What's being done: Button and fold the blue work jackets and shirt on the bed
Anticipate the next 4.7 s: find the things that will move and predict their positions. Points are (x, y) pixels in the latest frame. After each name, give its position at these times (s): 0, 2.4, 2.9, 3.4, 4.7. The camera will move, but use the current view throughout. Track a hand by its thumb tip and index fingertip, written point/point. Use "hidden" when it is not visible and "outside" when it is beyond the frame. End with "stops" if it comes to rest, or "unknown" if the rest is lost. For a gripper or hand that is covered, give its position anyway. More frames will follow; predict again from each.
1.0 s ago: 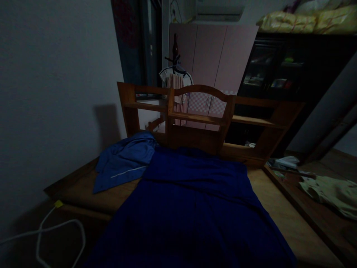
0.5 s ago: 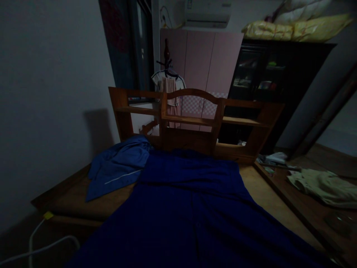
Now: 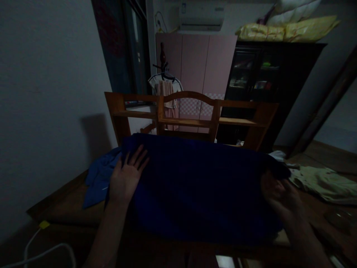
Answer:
dark blue work jacket: (201, 190) (195, 192) (195, 197) (195, 205) (193, 199)
left hand: (122, 158)/(134, 148) (121, 192)/(118, 187) unknown

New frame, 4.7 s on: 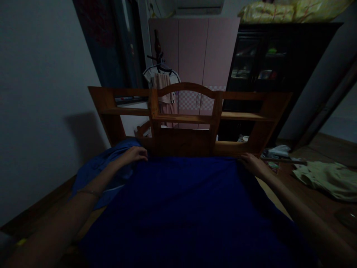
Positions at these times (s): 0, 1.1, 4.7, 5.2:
dark blue work jacket: (192, 208) (197, 212) (198, 221) (258, 216)
left hand: (148, 159)/(146, 158) (196, 169)/(191, 163) unknown
right hand: (240, 160)/(238, 159) (209, 248)/(199, 232) (220, 197)/(212, 188) (285, 185)/(274, 161)

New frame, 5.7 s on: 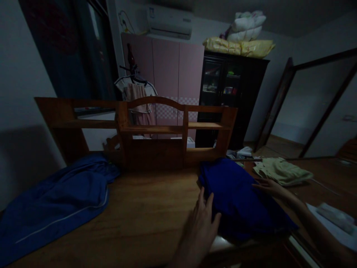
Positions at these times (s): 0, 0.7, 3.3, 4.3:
dark blue work jacket: (237, 197) (240, 195) (220, 218) (220, 218)
blue work shirt with green stripe: (61, 199) (61, 199) (60, 196) (102, 222)
left hand: (219, 215)/(213, 194) (209, 180)/(208, 183) (70, 153)/(69, 148) (102, 146)/(108, 142)
right hand: (254, 183)/(253, 179) (239, 224)/(227, 213) unknown

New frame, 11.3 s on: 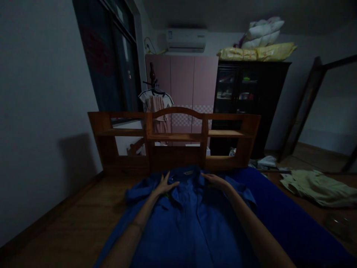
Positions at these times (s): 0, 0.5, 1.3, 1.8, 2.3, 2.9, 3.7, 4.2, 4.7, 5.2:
left hand: (177, 179)/(170, 171) (171, 182)/(173, 186) (185, 196)/(187, 187) (181, 182)/(183, 175) (182, 186)/(184, 183) (183, 186)/(183, 184) (182, 184)/(181, 183) (185, 189)/(186, 186) (184, 189)/(187, 186) (187, 185)/(187, 186)
right hand: (202, 170)/(202, 175) (205, 194)/(201, 195) (195, 212)/(192, 184) (195, 196)/(194, 181) (192, 191)/(191, 181) (195, 190)/(192, 175) (196, 188)/(190, 186) (190, 186)/(186, 185) (191, 187)/(188, 187) (190, 189)/(189, 188)

